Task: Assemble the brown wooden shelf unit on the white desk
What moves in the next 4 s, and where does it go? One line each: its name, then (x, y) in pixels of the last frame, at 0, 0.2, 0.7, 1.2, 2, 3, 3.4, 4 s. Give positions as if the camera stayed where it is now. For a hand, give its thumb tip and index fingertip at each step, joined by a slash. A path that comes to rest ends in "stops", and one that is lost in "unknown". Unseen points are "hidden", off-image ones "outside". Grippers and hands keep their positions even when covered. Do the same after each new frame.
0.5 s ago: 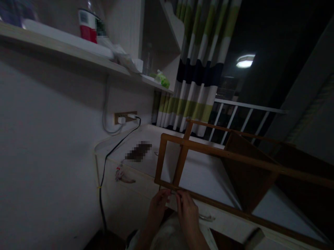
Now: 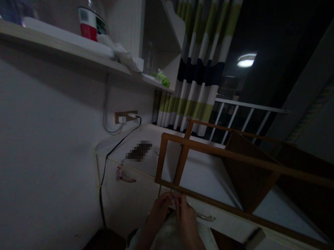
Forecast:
left hand: (171, 197)/(174, 198) (172, 198)/(174, 200) (168, 195)/(170, 198) (166, 195)/(167, 199) (166, 188)/(165, 186) (172, 193)/(174, 188) (172, 198)/(170, 191) (176, 199)/(178, 198)
right hand: (177, 200)/(175, 201) (175, 199)/(173, 200) (172, 198)/(169, 201) (170, 197)/(167, 200) (176, 197)/(172, 194) (182, 197)/(176, 184) (185, 200)/(180, 187) (185, 205)/(183, 193)

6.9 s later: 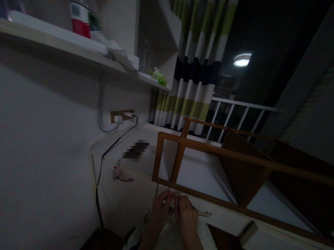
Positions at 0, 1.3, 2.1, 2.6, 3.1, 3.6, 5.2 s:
left hand: (171, 194)/(174, 198) (179, 195)/(178, 194) (179, 195)/(177, 193) (179, 196)/(177, 195) (178, 195)/(177, 194) (175, 198)/(176, 195) unknown
right hand: (178, 200)/(177, 203) (188, 195)/(187, 182) (191, 197)/(183, 185) (189, 194)/(183, 185) stops

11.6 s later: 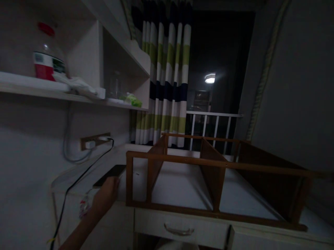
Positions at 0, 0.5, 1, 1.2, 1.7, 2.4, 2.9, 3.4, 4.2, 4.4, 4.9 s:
small dark screw: hidden hidden hidden hidden hidden hidden hidden hidden hidden (224, 192) (227, 170)
left hand: (120, 182)/(121, 182) (161, 231)/(164, 234) (212, 237)/(214, 231) (213, 219)/(212, 207) (213, 215)/(211, 212) (208, 214)/(206, 208) (222, 174)/(217, 147) (225, 172)/(220, 162) (226, 166)/(221, 162) stops

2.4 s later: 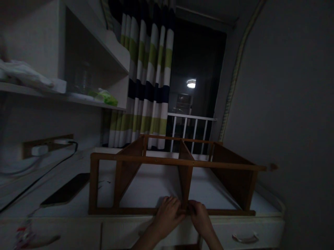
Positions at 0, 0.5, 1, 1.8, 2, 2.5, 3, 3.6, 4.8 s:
small dark screw: hidden hidden hidden hidden (197, 191) (200, 171) (197, 166) stops
left hand: (183, 215)/(182, 208) (196, 174)/(192, 150) (199, 172)/(195, 164) (199, 166)/(195, 163) (200, 167)/(196, 163) (200, 165)/(195, 164) (199, 167)/(195, 164) stops
right hand: (190, 207)/(182, 204) (192, 205)/(185, 202) (194, 210)/(185, 210) (196, 207)/(189, 198) (201, 197)/(195, 189) (202, 174)/(199, 170) (199, 168)/(196, 166) (197, 167)/(194, 165) (197, 166)/(195, 167)

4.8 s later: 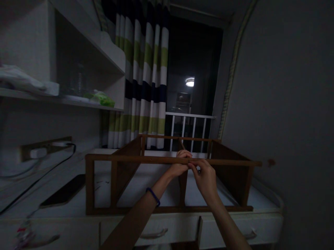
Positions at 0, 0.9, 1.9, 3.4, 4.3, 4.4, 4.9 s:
left hand: (195, 166)/(191, 161) (195, 165)/(191, 161) (193, 165)/(192, 161) (187, 164)/(193, 160) (189, 161)/(192, 161) stops

